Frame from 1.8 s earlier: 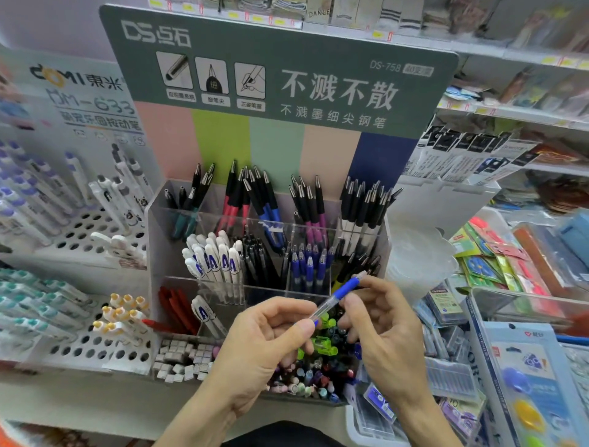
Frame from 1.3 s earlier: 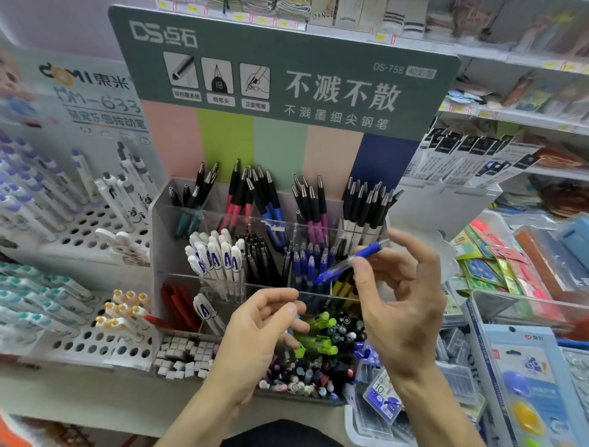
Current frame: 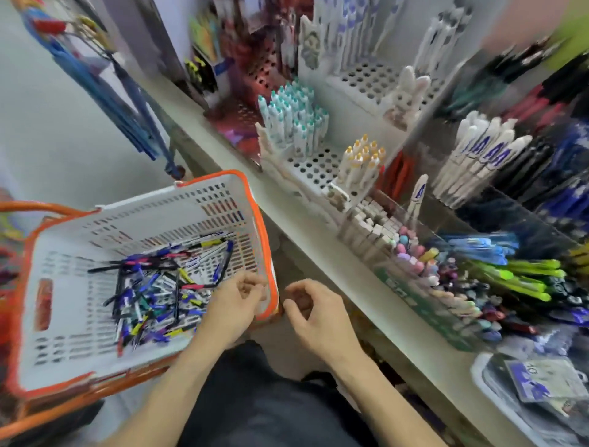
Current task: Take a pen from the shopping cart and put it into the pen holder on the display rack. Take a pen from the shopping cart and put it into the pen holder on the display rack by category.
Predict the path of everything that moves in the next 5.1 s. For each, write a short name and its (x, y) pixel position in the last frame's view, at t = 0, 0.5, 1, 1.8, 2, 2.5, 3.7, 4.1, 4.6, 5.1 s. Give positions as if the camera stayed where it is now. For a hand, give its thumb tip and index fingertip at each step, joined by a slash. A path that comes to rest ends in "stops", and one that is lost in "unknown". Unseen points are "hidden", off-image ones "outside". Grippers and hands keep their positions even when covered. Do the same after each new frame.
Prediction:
bunch of assorted pens: hidden hidden (178, 306) (175, 304) (187, 315) (198, 320) (184, 299) (178, 309) (170, 310) (172, 318)
white pen with blue logo: hidden hidden hidden hidden hidden hidden (174, 280) (173, 292) hidden hidden
left hand: (258, 288)/(265, 287) (166, 314)/(160, 295) (165, 321)/(170, 295) (160, 306)/(147, 278) (175, 323)/(182, 284) (180, 329)/(189, 310) (183, 281)/(187, 290) (191, 303)/(191, 304) (184, 305)/(182, 307) (186, 321)/(190, 325)
right hand: (286, 303)/(284, 294) (181, 301)/(194, 286) (172, 324)/(191, 287) (192, 314)/(196, 301) (196, 312)/(198, 304) (206, 324)/(204, 319) (188, 266)/(191, 284) (186, 284)/(186, 290) (157, 277)/(169, 275) (153, 292)/(167, 287)

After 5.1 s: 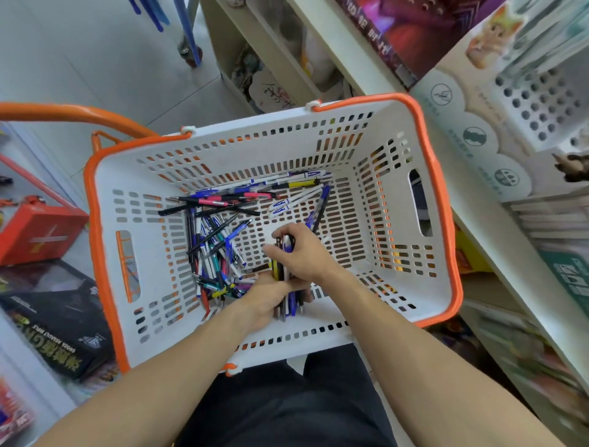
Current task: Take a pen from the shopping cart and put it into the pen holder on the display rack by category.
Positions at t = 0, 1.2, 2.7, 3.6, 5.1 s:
bunch of assorted pens: (288, 279) outside outside outside outside
yellow and black pen: (275, 269) hidden hidden hidden outside
left hand: (308, 285)/(307, 286) outside outside outside outside
right hand: (264, 247)/(274, 239) outside outside outside outside

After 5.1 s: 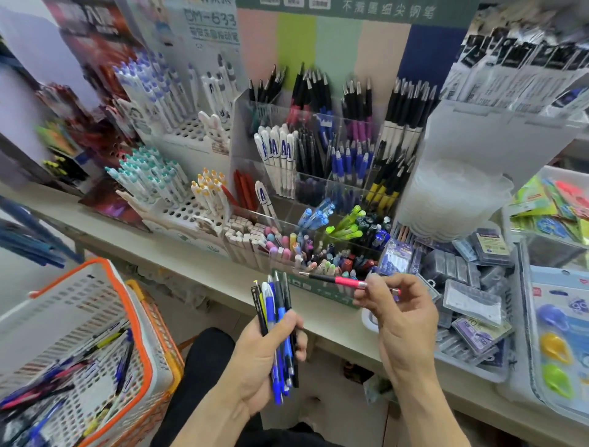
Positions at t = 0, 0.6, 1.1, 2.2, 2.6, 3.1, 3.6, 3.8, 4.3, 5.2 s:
bunch of assorted pens: (278, 336) (294, 328) (288, 327) (256, 310) (263, 306) (263, 302) (274, 322) (284, 330) (293, 341) (287, 308)
pink and black pen: (348, 282) (287, 340) (277, 340) (251, 312) (256, 318) (264, 304) (267, 330) (275, 338) (286, 347) (280, 302)
white pen with blue logo: (271, 318) (289, 307) (293, 307) (262, 288) (263, 305) (278, 282) (302, 307) (287, 333) (300, 342) (290, 305)
yellow and black pen: (260, 313) (278, 298) (284, 295) hidden hidden (248, 274) hidden hidden hidden hidden
left hand: (300, 316)/(302, 320) (318, 311)/(319, 318) (316, 323)/(321, 321) (262, 279)/(277, 277) (277, 283)/(284, 275) (277, 283)/(288, 284) (287, 289)/(310, 308) (313, 317)/(312, 325) (326, 335)/(335, 324) (289, 271)/(309, 275)
right hand: (371, 280)/(379, 282) (322, 314)/(329, 320) (293, 292)/(289, 262) (277, 316)/(285, 313) (267, 316)/(277, 310) (302, 288)/(304, 275) (315, 278)/(321, 259) (284, 299)/(291, 276) (296, 290)/(299, 288) (300, 326)/(300, 315)

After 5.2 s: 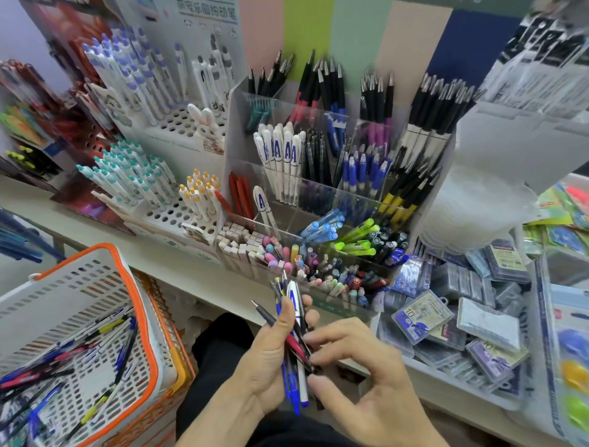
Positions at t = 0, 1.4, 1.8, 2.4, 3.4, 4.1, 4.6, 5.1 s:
bunch of assorted pens: (294, 346) (321, 415) (306, 375) (333, 384) (333, 413) (327, 407) (323, 399) (316, 396)
pink and black pen: (286, 337) (302, 426) (294, 377) (312, 384) (308, 411) (299, 403) (298, 396) (295, 395)
white pen with blue logo: (298, 341) (324, 424) (314, 372) (340, 387) (355, 425) (350, 420) (348, 408) (337, 406)
yellow and black pen: hidden (392, 314) (325, 349) (322, 392) (321, 415) (324, 406) (321, 402) (313, 396)
black pen: hidden hidden hidden (353, 411) (364, 431) outside (353, 433) (344, 420)
left hand: (298, 305)/(318, 301) (357, 405)/(363, 398) (317, 317)/(339, 339) (357, 356)/(369, 352) (350, 400)/(365, 388) (346, 390)/(352, 384) (337, 392)/(340, 377) (345, 398)/(342, 374)
right hand: (310, 369)/(311, 360) (434, 308)/(433, 310) (340, 380)/(352, 377) (343, 346)/(350, 299) (335, 377)/(340, 347) (347, 355)/(326, 351) (350, 345)/(328, 332) (346, 339)/(316, 335)

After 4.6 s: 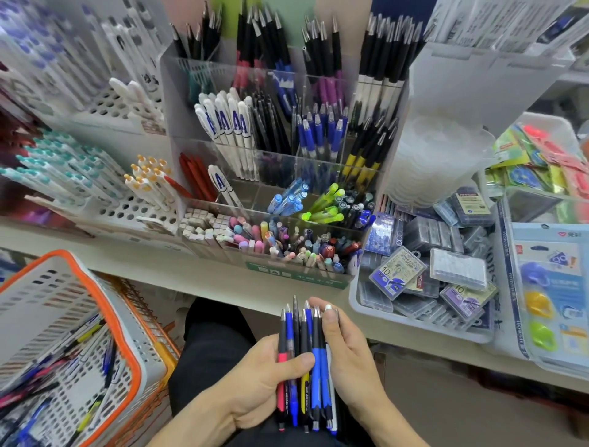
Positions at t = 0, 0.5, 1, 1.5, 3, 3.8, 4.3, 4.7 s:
bunch of assorted pens: (306, 367) (300, 366) (276, 369) (234, 315) (208, 166) (195, 210) (206, 253) (215, 253)
pink and black pen: (282, 370) (279, 369) (258, 367) (220, 320) hidden hidden hidden hidden
white pen with blue logo: (331, 371) (320, 371) (289, 376) (247, 313) (282, 74) (228, 118) hidden hidden
black pen: (338, 392) (329, 382) (302, 354) (294, 188) hidden hidden hidden hidden
translucent blue pen: hidden hidden hidden hidden hidden (213, 219) (227, 223) (337, 124)
blue pen with black grip: hidden hidden hidden hidden hidden hidden (214, 273) (230, 268)
left hand: (318, 358)/(322, 343) (327, 363)/(323, 340) (309, 363)/(307, 348) (253, 292)/(259, 301) (225, 134)/(232, 150) (209, 160)/(227, 194) (229, 203)/(254, 233) (238, 207)/(254, 227)
right hand: (327, 311)/(306, 303) (323, 306)/(293, 308) (288, 288)/(273, 292) (317, 151)/(309, 133) (291, 43)/outside (233, 120)/(224, 103) (235, 183)/(224, 178) (370, 105)/(374, 90)

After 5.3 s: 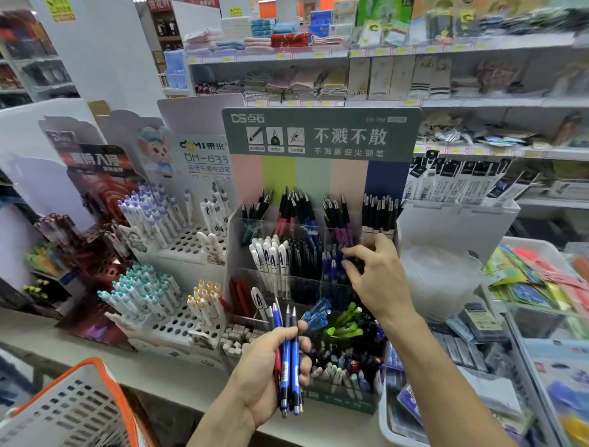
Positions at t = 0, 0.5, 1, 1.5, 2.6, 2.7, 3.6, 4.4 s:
bunch of assorted pens: (288, 359) (295, 353) (274, 364) (260, 357) (255, 326) (255, 326) (248, 332) (292, 343)
pink and black pen: (278, 361) (285, 349) hidden hidden (246, 333) (245, 332) (241, 335) (286, 355)
yellow and black pen: hidden hidden (282, 366) (267, 354) (267, 328) (267, 328) (277, 297) (369, 276)
blue pen with black grip: (295, 364) (308, 353) (314, 316) (335, 250) (297, 208) hidden hidden hidden
left hand: (299, 330)/(313, 327) (321, 331)/(327, 335) (299, 332)/(307, 343) (274, 325)/(283, 326) (274, 304)/(283, 305) (273, 302)/(285, 310) (274, 307)/(281, 309) (305, 321)/(314, 308)
right hand: (345, 260)/(346, 251) (328, 301)/(330, 290) (335, 291)/(335, 276) (355, 239)/(368, 227) (300, 207)/(296, 198) (279, 229)/(279, 230) (285, 273)/(289, 252) (374, 264)/(378, 250)

